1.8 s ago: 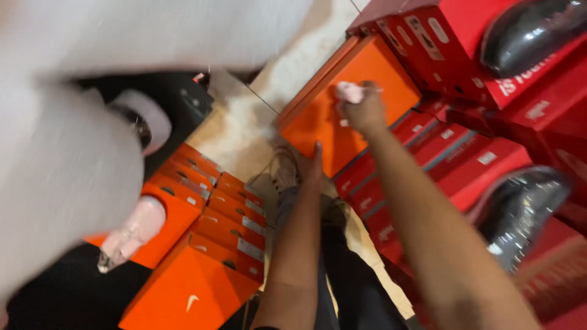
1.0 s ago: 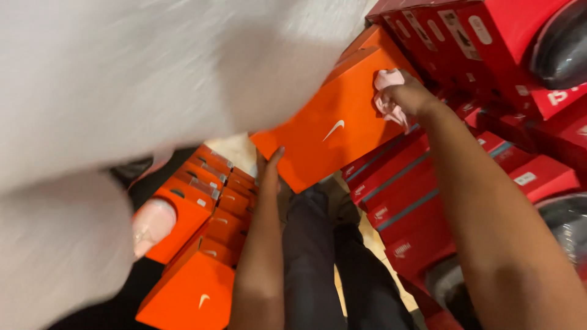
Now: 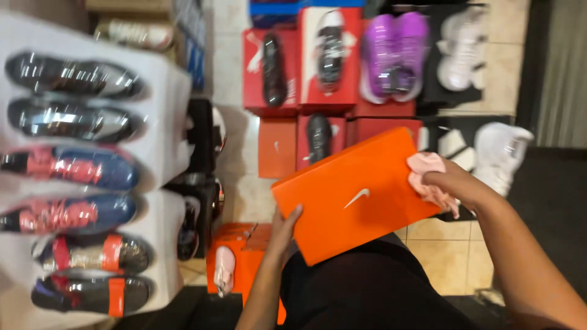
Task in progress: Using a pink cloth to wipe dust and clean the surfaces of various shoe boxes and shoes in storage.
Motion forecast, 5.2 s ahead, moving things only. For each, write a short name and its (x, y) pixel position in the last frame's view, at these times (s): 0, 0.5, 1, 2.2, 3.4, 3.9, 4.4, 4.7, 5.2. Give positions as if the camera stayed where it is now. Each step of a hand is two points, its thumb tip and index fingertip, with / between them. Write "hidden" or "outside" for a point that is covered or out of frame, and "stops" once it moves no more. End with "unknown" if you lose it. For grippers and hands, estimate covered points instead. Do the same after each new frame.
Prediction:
pink cloth: (429, 179) (467, 187) (369, 176) (405, 133) (452, 145) (419, 131) (380, 206) (417, 142) (449, 152)
orange Nike shoe box: (356, 195) (410, 191) (401, 188) (399, 192) (397, 189) (400, 189) (402, 187) (401, 186) (395, 187)
left hand: (307, 197)/(290, 191) (383, 184)/(350, 179) (339, 182)/(322, 170) (349, 176)/(326, 171) (351, 175)/(330, 167) (351, 175)/(331, 168) (353, 172)/(334, 167) (353, 171)/(333, 165) (352, 171)/(333, 160)
right hand: (421, 175)/(416, 171) (465, 188)/(461, 164) (366, 195)/(357, 180) (405, 137)/(416, 136) (422, 175)/(437, 142) (418, 137)/(420, 130) (385, 217)/(371, 200) (413, 158)/(410, 144) (435, 163)/(444, 147)

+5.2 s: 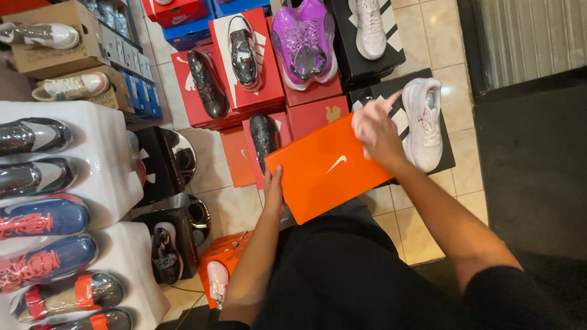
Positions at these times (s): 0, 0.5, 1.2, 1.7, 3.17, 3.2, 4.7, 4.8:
pink cloth: (369, 122) (396, 141) (389, 169) (345, 199) (271, 182) (274, 187) (393, 211) (392, 206)
orange Nike shoe box: (330, 167) (329, 162) (333, 154) (331, 156) (329, 157) (329, 157) (352, 184) (354, 186)
left hand: (283, 163)/(269, 157) (276, 166)/(262, 163) (279, 160)/(268, 155) (279, 163)/(264, 157) (265, 185)/(265, 176) (270, 191)/(270, 184) (404, 211)/(421, 211) (406, 215)/(423, 205)
right hand: (360, 135)/(363, 118) (385, 139)/(388, 146) (385, 163)/(381, 170) (351, 193)/(348, 194) (347, 163)/(366, 114) (347, 162)/(365, 114) (425, 218)/(439, 212) (430, 223)/(445, 217)

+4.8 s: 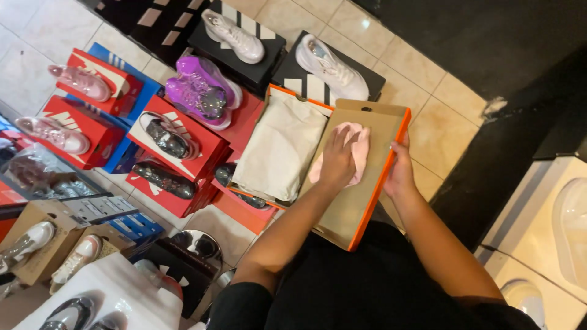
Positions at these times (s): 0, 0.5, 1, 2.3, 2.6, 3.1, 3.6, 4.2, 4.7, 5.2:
pink cloth: (347, 154) (364, 142) (368, 137) (350, 204) (342, 152) (251, 196) (248, 235) (277, 225) (340, 314) (369, 317)
orange Nike shoe box: (316, 162) (317, 162) (317, 165) (316, 162) (319, 161) (309, 156) (275, 152) (276, 155) (293, 245) (324, 286)
left hand: (362, 152)/(366, 134) (383, 153)/(380, 131) (385, 151)/(388, 128) (359, 224)/(373, 206) (359, 171)/(360, 146) (249, 194)/(256, 178) (230, 214)/(250, 216) (271, 205)/(275, 211) (321, 304)/(323, 304) (347, 326)/(358, 322)
right hand: (392, 141)/(402, 127) (399, 143)/(403, 126) (402, 149)/(391, 141) (404, 150)/(394, 139) (403, 145)/(397, 133) (356, 125)/(370, 98) (267, 107)/(269, 74) (286, 127)/(279, 108) (289, 229)/(257, 215) (305, 277)/(283, 269)

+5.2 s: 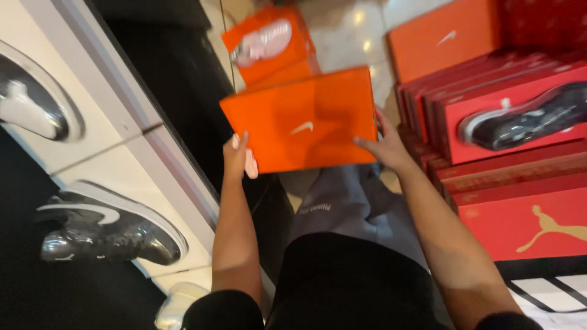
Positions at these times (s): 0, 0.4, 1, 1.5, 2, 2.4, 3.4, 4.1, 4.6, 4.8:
pink cloth: (248, 160) (239, 161) (235, 156) (237, 155) (243, 157) (362, 112) (450, 43) (459, 42) (459, 39) (467, 33)
orange Nike shoe box: (301, 124) (264, 131) (258, 127) (258, 125) (265, 122) stops
orange Nike shoe box: (445, 39) (445, 39) (445, 39) (445, 39) (445, 39) (445, 39) (457, 31) (443, 33) (444, 22) (454, 11)
left hand: (249, 133)/(243, 137) (220, 137)/(227, 145) (218, 133)/(224, 143) (220, 132)/(225, 141) (222, 138)/(232, 147) (340, 104)/(341, 105) (407, 62)/(399, 67) (397, 51)/(388, 52) (397, 33)/(390, 34) (394, 28)/(386, 27)
right hand: (351, 143)/(370, 107) (309, 133)/(322, 101) (303, 122)/(315, 94) (302, 119)/(315, 90) (314, 125)/(326, 95) (378, 101)/(372, 78) (457, 46)/(454, 44) (468, 32)/(508, 25) (472, 27)/(515, 14) (480, 19)/(522, 8)

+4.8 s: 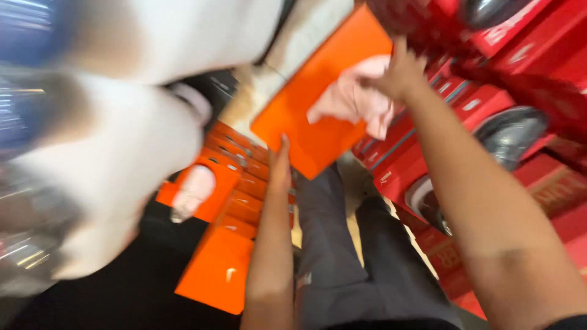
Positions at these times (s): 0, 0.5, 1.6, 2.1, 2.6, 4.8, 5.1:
pink cloth: (356, 96) outside outside outside outside (475, 329) outside
orange Nike shoe box: (326, 96) outside outside outside outside outside outside
left hand: (283, 136)/(279, 126) outside/(314, 279) outside/(549, 269) outside/(552, 281) outside/(550, 259) outside/(570, 249) outside
right hand: (358, 81)/(395, 43) outside outside outside outside outside/(506, 306) outside

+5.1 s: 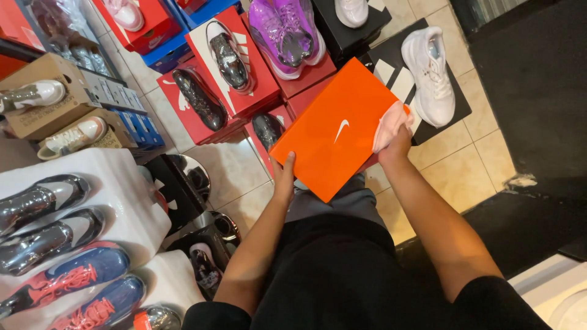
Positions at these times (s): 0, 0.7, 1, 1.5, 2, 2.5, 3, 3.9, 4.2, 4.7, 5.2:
pink cloth: (391, 126) (325, 178) (270, 185) (277, 167) (262, 141) (349, 66) (309, 98) (282, 148) (326, 140) (423, 170) (452, 139)
orange Nike shoe box: (341, 130) (336, 125) (334, 130) (335, 130) (337, 130) (341, 132) (342, 130) (345, 133) (353, 128) (380, 151) (377, 152)
left hand: (295, 149)/(272, 145) (331, 196)/(321, 160) (269, 178)/(262, 173) (275, 160)/(283, 157) (262, 137)/(269, 139) (353, 53)/(342, 64) (315, 96)/(314, 99) (291, 137)/(285, 143) (345, 123)/(331, 130) (433, 185)/(450, 166) (460, 140)/(456, 125)
right hand: (402, 124)/(399, 117) (332, 166)/(320, 165) (353, 118)/(370, 84) (359, 120)/(373, 69) (362, 120)/(377, 70) (363, 122)/(378, 72) (364, 120)/(379, 70) (369, 120)/(392, 84) (412, 147)/(427, 128) (461, 172)/(465, 158) (453, 168)/(454, 152)

